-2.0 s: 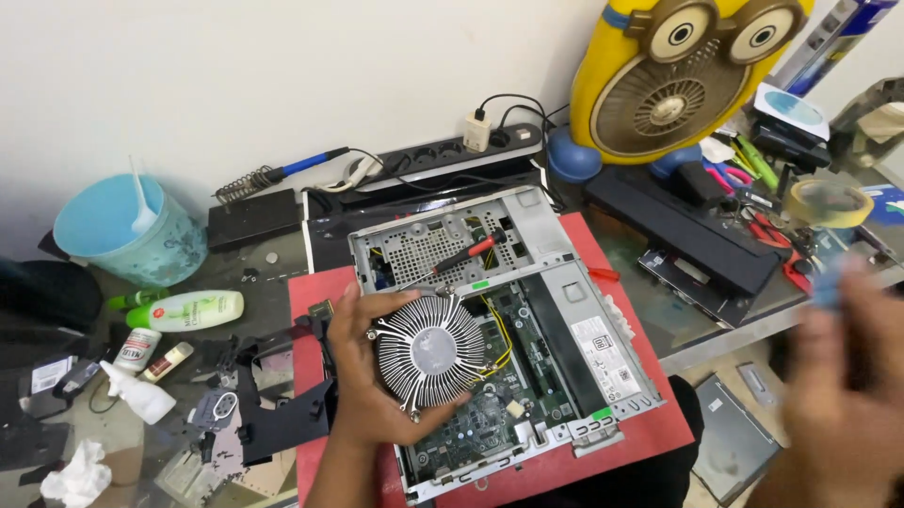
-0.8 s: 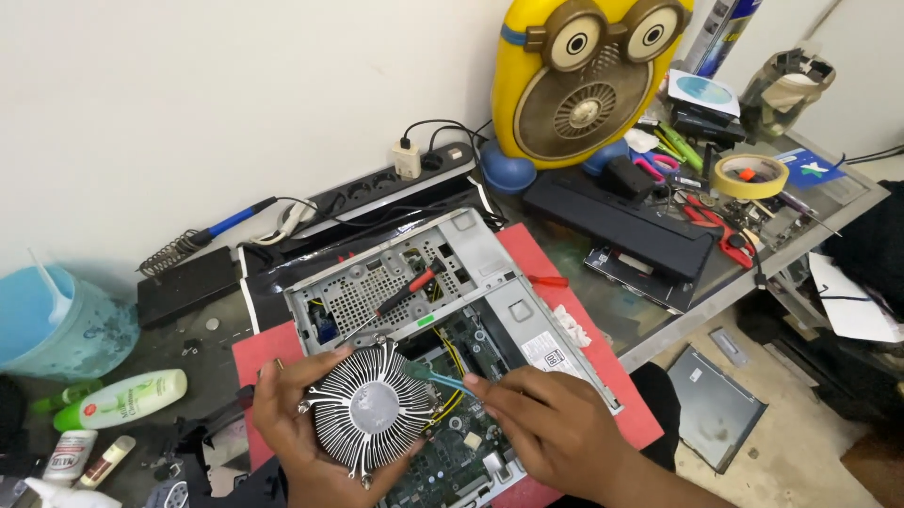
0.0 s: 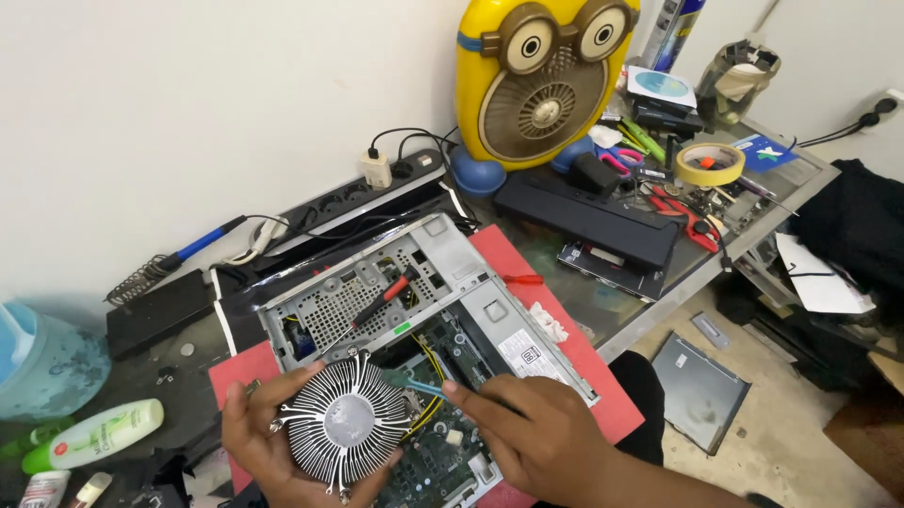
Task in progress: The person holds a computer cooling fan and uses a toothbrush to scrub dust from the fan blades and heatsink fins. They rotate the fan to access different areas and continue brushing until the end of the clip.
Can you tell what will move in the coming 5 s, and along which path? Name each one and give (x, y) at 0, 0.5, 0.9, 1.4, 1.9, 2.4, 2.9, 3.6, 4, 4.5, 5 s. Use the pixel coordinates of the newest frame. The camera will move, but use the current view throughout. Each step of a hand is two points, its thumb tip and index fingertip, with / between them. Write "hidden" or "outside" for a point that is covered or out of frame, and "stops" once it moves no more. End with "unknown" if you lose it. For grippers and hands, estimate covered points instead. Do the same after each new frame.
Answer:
blue toothbrush: (445, 394) (458, 377) (480, 389) (485, 361) (467, 393) (460, 394) (456, 391) (457, 384) (445, 393) (443, 388) (450, 359)
left hand: (399, 442)/(233, 382) (399, 446)/(236, 382) (395, 449)/(237, 382) (395, 447)/(233, 379) (400, 451)/(241, 379) (400, 443)/(229, 380) (397, 449)/(228, 386) (389, 455)/(222, 393) (381, 455)/(226, 391) (387, 444)/(230, 392) (387, 452)/(223, 406)
right hand: (479, 409)/(451, 385) (478, 404)/(463, 370) (493, 400)/(480, 364) (497, 382)/(484, 356) (485, 408)/(464, 372) (483, 405)/(462, 378) (481, 404)/(460, 377) (483, 404)/(459, 373) (476, 408)/(453, 377) (475, 404)/(451, 374) (487, 391)/(453, 360)

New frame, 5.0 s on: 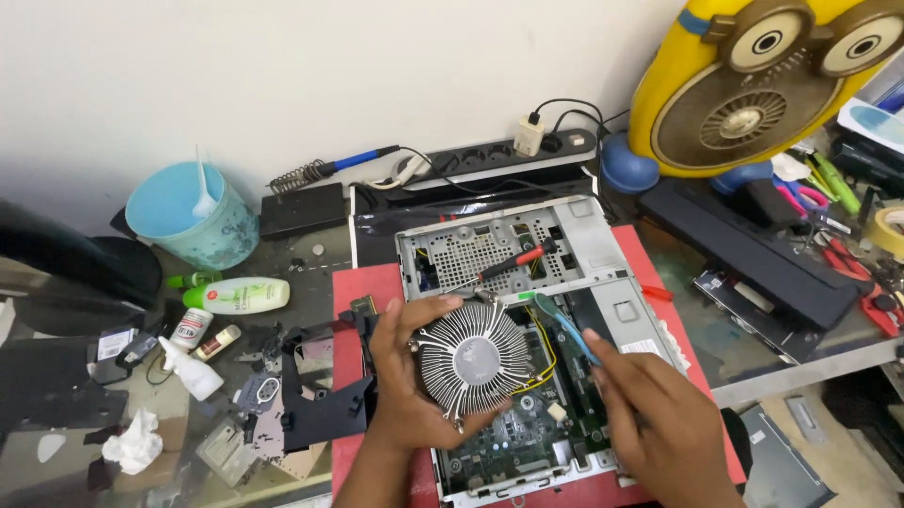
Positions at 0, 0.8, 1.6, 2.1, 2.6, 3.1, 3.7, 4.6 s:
CPU cooling fan with aluminum heatsink: (473, 360) (472, 360) (469, 351) (466, 354) (468, 363) (509, 369) (528, 404) (507, 391)
blue toothbrush: (581, 339) (568, 354) (567, 371) (559, 367) (608, 375) (598, 335) (567, 363) (579, 375)
left hand: (506, 399)/(395, 302) (508, 400)/(391, 305) (504, 390)/(384, 297) (505, 392)/(386, 298) (477, 411)/(385, 262) (462, 351)/(515, 293) (474, 369)/(508, 300) (400, 405)/(388, 352)
right hand: (607, 383)/(588, 340) (580, 389)/(570, 346) (586, 407)/(575, 358) (582, 406)/(566, 355) (625, 398)/(609, 357) (555, 442)/(580, 314) (560, 470)/(563, 355) (544, 451)/(609, 378)

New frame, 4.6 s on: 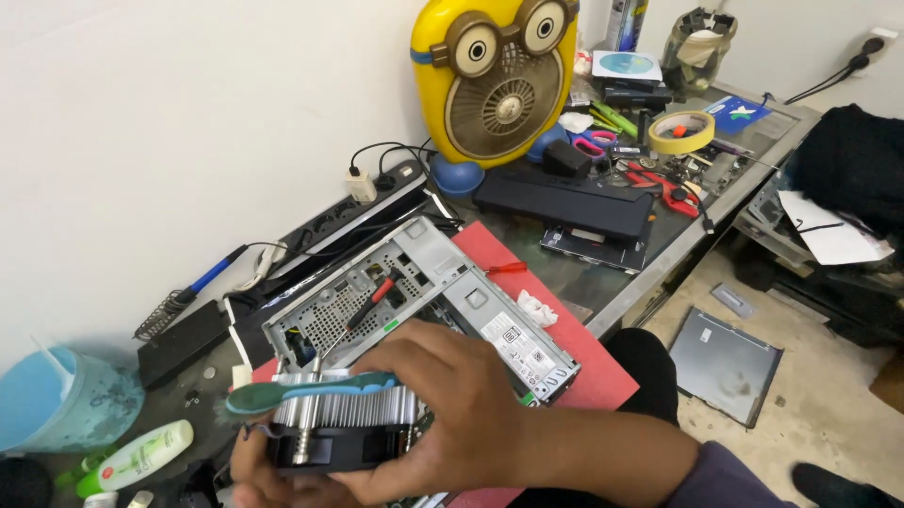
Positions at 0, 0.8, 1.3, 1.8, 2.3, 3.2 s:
CPU cooling fan with aluminum heatsink: (343, 422) (327, 381) (315, 391) (313, 391) (331, 389) (320, 410)
blue toothbrush: (336, 387) (425, 348) (413, 352) (405, 345) (394, 348) (423, 390)
left hand: (276, 482)/(255, 439) (380, 392)/(218, 390) (368, 396)/(216, 398) (379, 408)/(212, 381) (378, 405)/(224, 388) (365, 412)/(207, 411)
right hand: (325, 462)/(364, 377) (471, 359)/(427, 339) (461, 356)/(415, 351) (460, 362)/(411, 345) (455, 377)/(395, 360) (463, 375)/(430, 372)

